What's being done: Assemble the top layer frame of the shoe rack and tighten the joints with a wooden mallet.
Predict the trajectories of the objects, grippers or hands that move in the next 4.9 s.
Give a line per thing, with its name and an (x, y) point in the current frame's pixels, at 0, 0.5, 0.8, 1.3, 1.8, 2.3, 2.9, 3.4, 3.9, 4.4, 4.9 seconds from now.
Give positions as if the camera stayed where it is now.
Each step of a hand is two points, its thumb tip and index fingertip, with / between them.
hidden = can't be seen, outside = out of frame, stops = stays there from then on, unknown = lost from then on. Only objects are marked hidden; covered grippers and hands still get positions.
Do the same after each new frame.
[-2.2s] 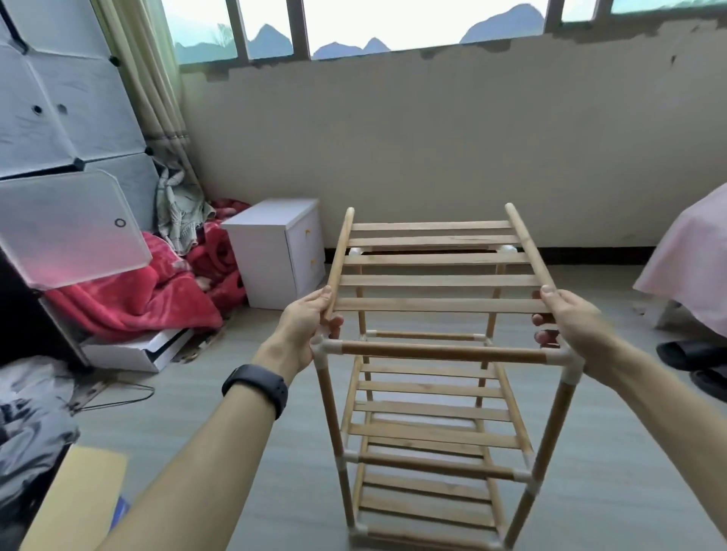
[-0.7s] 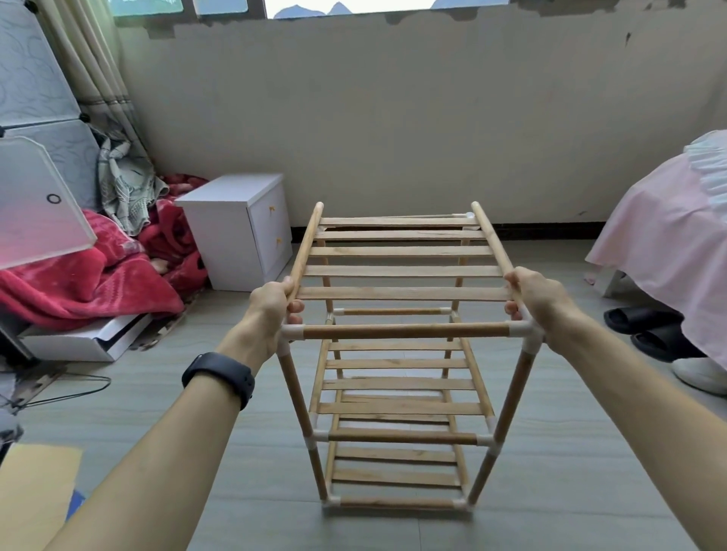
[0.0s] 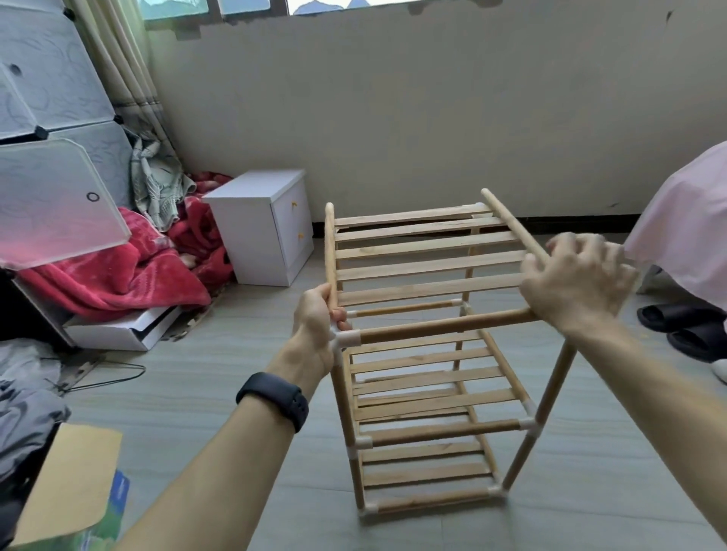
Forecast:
wooden slatted shoe rack: (432, 341) (444, 339) (449, 339) (460, 339) (461, 340) (460, 335) (506, 341) (514, 344) (504, 352) (515, 347) (518, 344)
left hand: (329, 289)/(349, 293) (402, 305)/(410, 306) (441, 333)/(434, 305) (464, 344)/(453, 309) (463, 334)/(460, 313) (418, 294)/(414, 297) (386, 255)/(387, 277) (425, 289)/(460, 337) (469, 322)/(462, 346) (462, 304)/(473, 331) (481, 308)/(480, 331)
right hand: (533, 251)/(554, 254) (449, 317)/(461, 357) (483, 316)/(490, 353) (503, 313)/(509, 349) (515, 308)/(518, 346) (464, 354)/(474, 350) (596, 336)/(600, 322) (509, 302)/(474, 320) (535, 311)/(519, 324) (554, 298)/(534, 305) (563, 295)/(540, 301)

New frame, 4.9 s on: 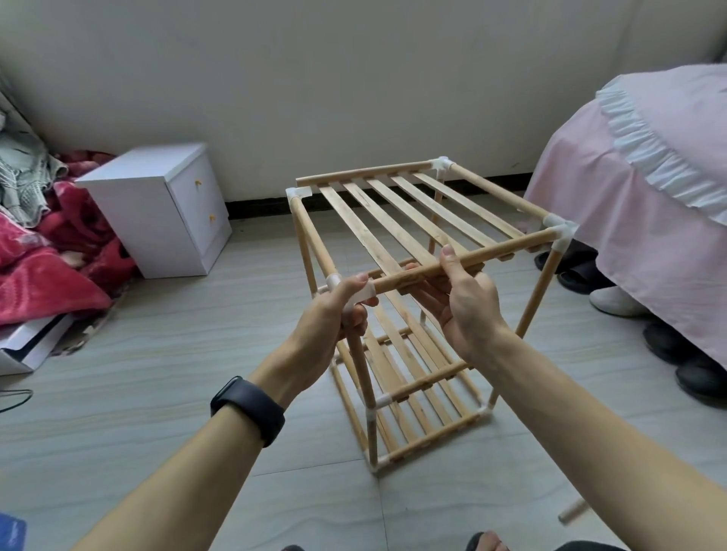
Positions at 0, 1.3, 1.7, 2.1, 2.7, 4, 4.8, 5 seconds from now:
wooden slatted shoe rack: (411, 301) (374, 302) (377, 304) (374, 309) (378, 307) (382, 312) (403, 322) (399, 315)
left hand: (369, 271)/(376, 294) (231, 221)/(269, 238) (260, 233)/(286, 265) (255, 237)/(278, 271) (257, 246)/(280, 267) (282, 268)/(302, 289) (375, 287)/(375, 307) (393, 283)/(393, 301)
right hand: (446, 249)/(431, 257) (380, 295)/(395, 262) (393, 280)/(414, 285) (348, 297)/(369, 288) (351, 298)/(370, 285) (325, 320)/(324, 257) (443, 284)/(440, 295) (456, 276)/(453, 285)

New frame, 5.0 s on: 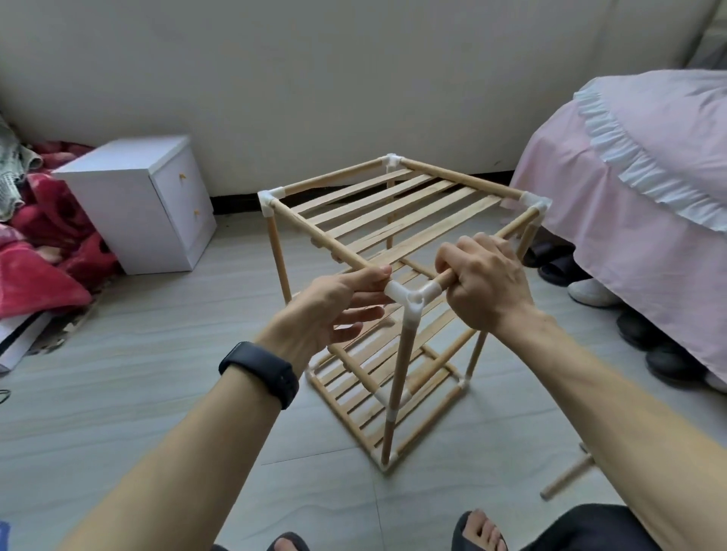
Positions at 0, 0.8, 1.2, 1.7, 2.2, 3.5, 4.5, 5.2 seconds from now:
wooden slatted shoe rack: (395, 301) (392, 297) (373, 303) (372, 304) (355, 313) (368, 322) (393, 302) (392, 301)
left hand: (390, 270)/(390, 288) (432, 296)/(419, 274) (476, 290)/(460, 279) (459, 277)/(449, 272) (224, 244)/(199, 243) (291, 274)/(280, 328) (341, 262)/(356, 285) (317, 242)/(325, 252)
right hand: (448, 264)/(445, 273) (436, 299)/(434, 287) (477, 280)/(474, 248) (469, 263)/(474, 232) (467, 244)/(455, 248) (333, 278)/(357, 260) (395, 302)/(394, 248) (342, 313)/(370, 313)

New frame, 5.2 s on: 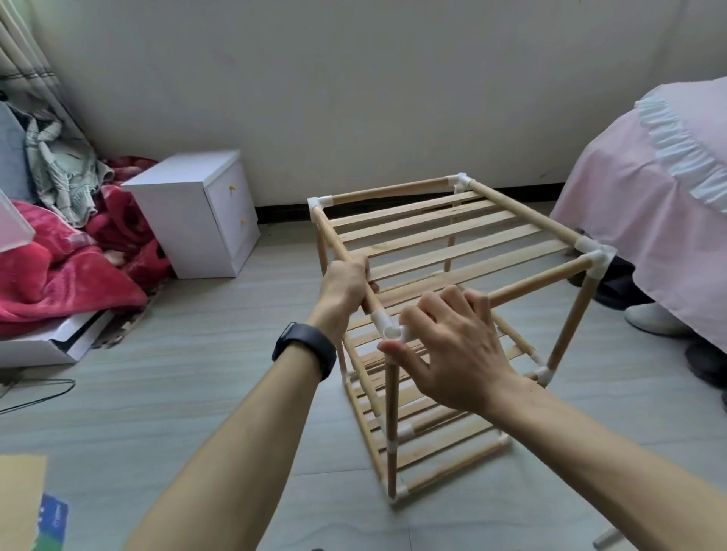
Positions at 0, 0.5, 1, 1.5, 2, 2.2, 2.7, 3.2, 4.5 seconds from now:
wooden slatted shoe rack: (437, 324) (439, 329) (458, 320) (447, 309) (458, 306) (462, 306) (452, 306) (402, 299) (403, 291)
small wooden mallet: (609, 537) (609, 537) (609, 537) (609, 537) (609, 537) (609, 537) (609, 537) hidden (600, 488)
left hand: (361, 259)/(369, 269) (331, 245)/(332, 272) (344, 234)/(353, 266) (354, 244)/(351, 256) (368, 241)/(367, 252) (372, 241)/(373, 252) (360, 243)/(363, 254) (302, 239)/(307, 252) (465, 368)/(457, 350)
right hand: (388, 336)/(414, 335) (536, 289)/(530, 304) (593, 282)/(570, 278) (577, 259)/(556, 261) (592, 252)/(595, 266) (589, 256)/(594, 268) (575, 234)/(564, 252) (501, 234)/(486, 257) (566, 518)/(560, 523)

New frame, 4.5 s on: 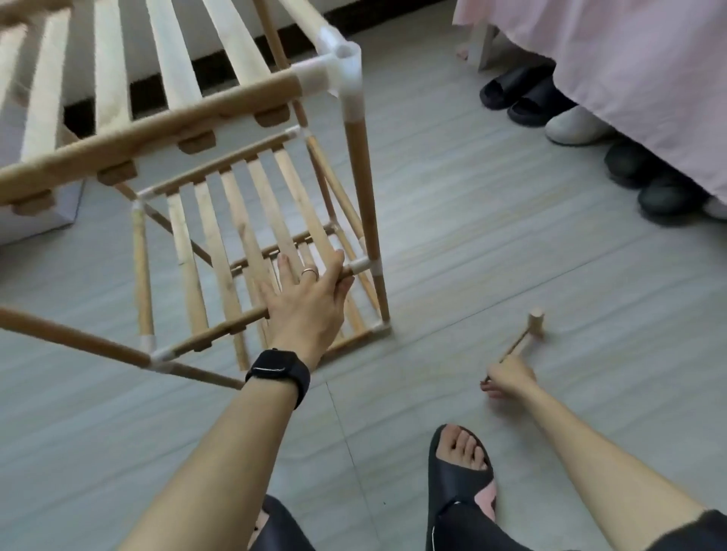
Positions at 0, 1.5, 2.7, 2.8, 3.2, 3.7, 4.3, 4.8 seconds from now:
wooden slatted shoe rack: (227, 193) (114, 275) (90, 294) (86, 302) (74, 299) (81, 305) (86, 294) (65, 313)
small wooden mallet: (523, 339) outside hidden hidden hidden hidden outside hidden
left hand: (348, 275)/(339, 251) (184, 188)/(175, 165) outside outside outside outside outside (161, 149)/(192, 72)
right hand: (492, 375)/(488, 381) (420, 91)/(404, 106) outside outside outside outside (118, 85)/(137, 135) (145, 18)/(163, 81)

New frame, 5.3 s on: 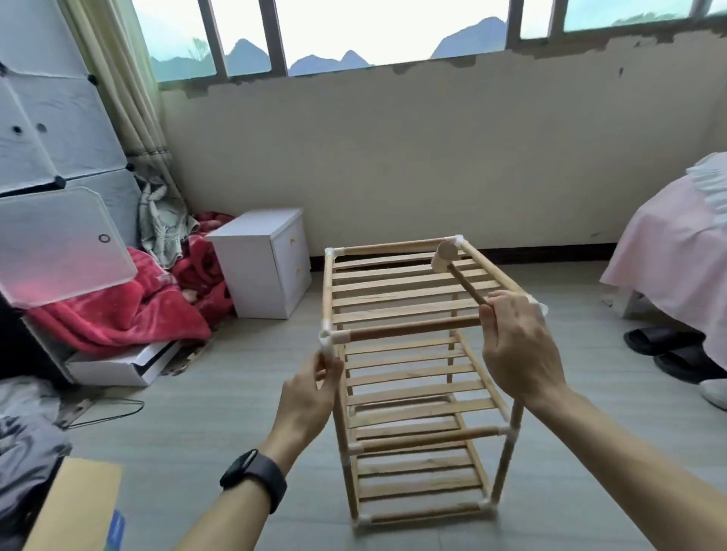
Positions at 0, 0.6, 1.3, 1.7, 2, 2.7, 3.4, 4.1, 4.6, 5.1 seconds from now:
wooden slatted shoe rack: (415, 369) (400, 369) (403, 372) (423, 374) (432, 370) (436, 373) (436, 366) (437, 368) (438, 370) (438, 359)
small wooden mallet: (457, 273) (340, 330) (363, 303) (451, 288) (530, 289) (415, 299) (395, 315) (395, 326) (396, 327) (478, 269)
left hand: (341, 356)/(338, 350) (334, 358)/(338, 357) (335, 360)/(336, 350) (430, 375)/(422, 372) (550, 367)/(530, 364) (337, 315)/(342, 312) (388, 356)/(390, 352) (389, 357)/(389, 355) (391, 361)/(389, 361) (371, 372)/(372, 375)
right hand: (488, 303)/(485, 316) (369, 334)/(377, 345) (388, 326)/(383, 335) (476, 308)/(464, 316) (563, 309)/(547, 304) (444, 323)/(430, 323) (428, 326)/(420, 330) (429, 334)/(422, 341) (425, 346)/(414, 339) (495, 304)/(491, 316)

